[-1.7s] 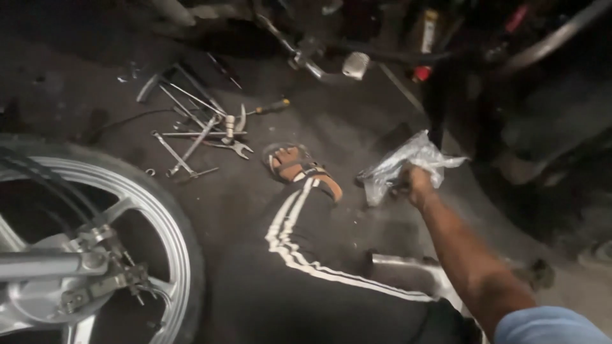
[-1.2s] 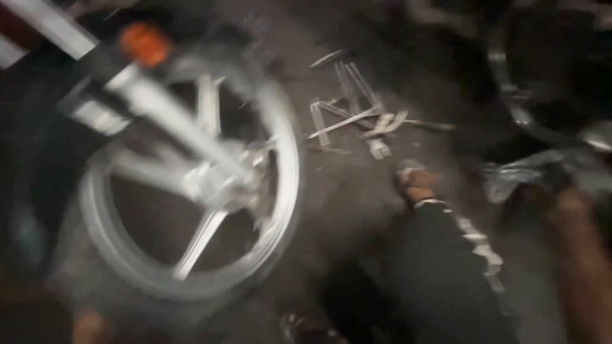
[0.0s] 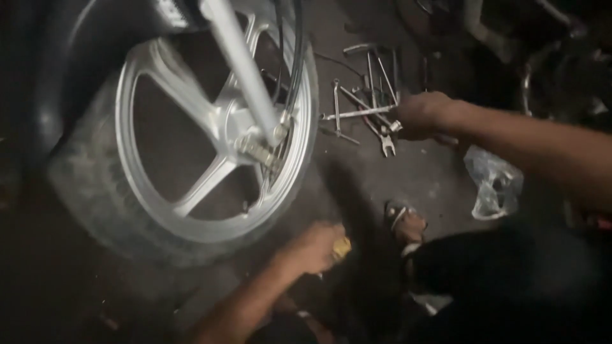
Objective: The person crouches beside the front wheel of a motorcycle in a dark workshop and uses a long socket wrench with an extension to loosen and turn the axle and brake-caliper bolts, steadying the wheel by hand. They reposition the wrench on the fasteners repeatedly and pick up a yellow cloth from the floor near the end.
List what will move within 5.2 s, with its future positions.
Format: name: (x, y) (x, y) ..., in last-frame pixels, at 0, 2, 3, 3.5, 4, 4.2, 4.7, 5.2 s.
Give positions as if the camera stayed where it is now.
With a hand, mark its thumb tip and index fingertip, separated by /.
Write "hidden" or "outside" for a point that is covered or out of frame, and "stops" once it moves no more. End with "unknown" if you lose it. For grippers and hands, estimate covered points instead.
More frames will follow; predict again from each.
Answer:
long T-handle socket wrench: hidden (379, 83) (237, 290) (223, 291) (218, 287) (220, 288) (214, 293) (214, 298)
red-handled pliers: hidden (349, 198) (363, 174) (365, 173) (359, 193) (340, 202) (316, 152) (304, 143)
thin T-handle wrench: hidden hidden (377, 142) (384, 109) stops
left hand: (340, 261)/(345, 245) (345, 183)/(337, 179) (249, 290)/(255, 287) (239, 286)/(239, 290) (237, 280)/(234, 284) (238, 279)/(232, 288) (232, 285)/(239, 284) (232, 292)/(238, 288)
right hand: (400, 144)/(389, 128) (397, 126)/(395, 125) (402, 187)/(407, 179) (381, 194)/(383, 180) (366, 206)/(362, 201) (353, 213)/(343, 210) (326, 172)/(318, 163) (316, 172)/(309, 158)

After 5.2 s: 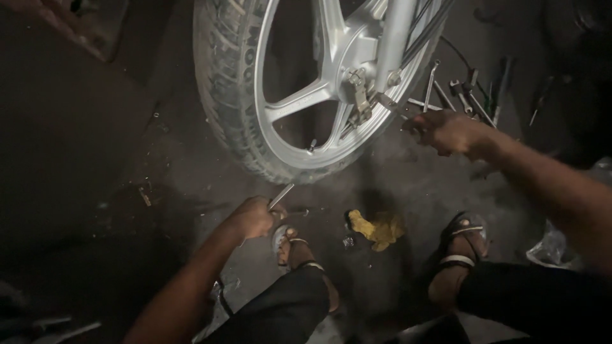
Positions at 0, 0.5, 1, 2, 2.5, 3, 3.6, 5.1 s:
long T-handle socket wrench: (260, 214) (294, 209) (304, 181) (314, 177) (316, 171) (315, 176) (315, 172) (314, 171)
left hand: (279, 216)/(283, 216) (259, 246)/(261, 234) (270, 222)/(272, 212) (283, 216)/(283, 206) (284, 210)/(274, 200) (269, 211)/(279, 210) (272, 215)/(278, 211) (277, 221)/(278, 210)
right hand: (416, 138)/(408, 125) (408, 131)/(408, 130) (412, 130)/(417, 138) (415, 130)/(419, 136) (416, 130)/(418, 129) (431, 138)/(420, 132) stops

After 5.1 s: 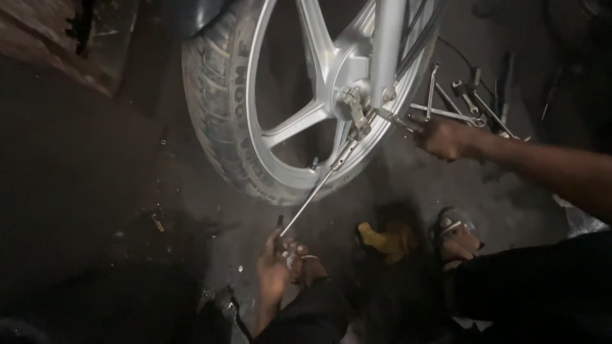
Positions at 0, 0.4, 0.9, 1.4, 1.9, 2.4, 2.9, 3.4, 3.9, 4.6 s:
long T-handle socket wrench: (318, 189) (317, 193) (318, 194) (317, 192) (317, 193) (319, 193) (318, 192) (317, 190) (317, 190) (321, 201)
left hand: (284, 243)/(285, 232) (275, 239)/(283, 232) (279, 241)/(283, 234) (278, 240)/(285, 235) (282, 243)/(287, 233) (285, 245)/(293, 238) (283, 240)/(288, 233) (281, 243)/(283, 233) (281, 240)/(287, 240) (315, 227)/(309, 224)

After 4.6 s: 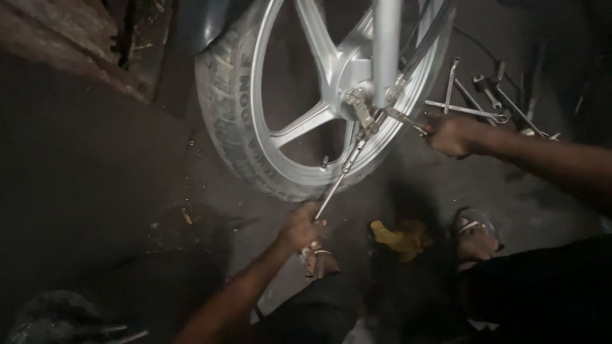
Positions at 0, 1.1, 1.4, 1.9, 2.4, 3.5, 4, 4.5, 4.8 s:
long T-handle socket wrench: (329, 197) (332, 191) (330, 190) (334, 192) (335, 192) (337, 187) stops
left hand: (322, 221)/(317, 218) (331, 201)/(320, 190) (330, 201)/(323, 191) (335, 195)/(328, 190) (340, 191)/(333, 187) (338, 187)/(334, 184) (340, 183)/(335, 184) (339, 182)/(337, 184) (344, 185)/(338, 184)
right hand: (434, 142)/(433, 135) (436, 145)/(438, 139) (432, 142)/(436, 136) (431, 142)/(433, 136) (428, 133)/(432, 134) (426, 137)/(430, 132) (423, 135)/(429, 134) (424, 140)/(424, 135) (426, 134)/(432, 134)

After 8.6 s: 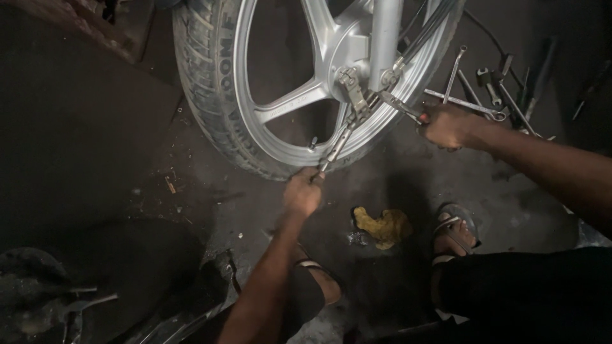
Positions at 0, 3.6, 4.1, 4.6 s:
long T-handle socket wrench: (319, 175) (337, 154) (320, 175) (324, 177)
left hand: (321, 176)/(319, 175) (331, 186)/(323, 176) (318, 187)/(317, 188) (321, 184)/(320, 182)
right hand: (425, 133)/(424, 129) (443, 145)/(450, 145) (421, 134)/(422, 128) (417, 131)/(426, 132)

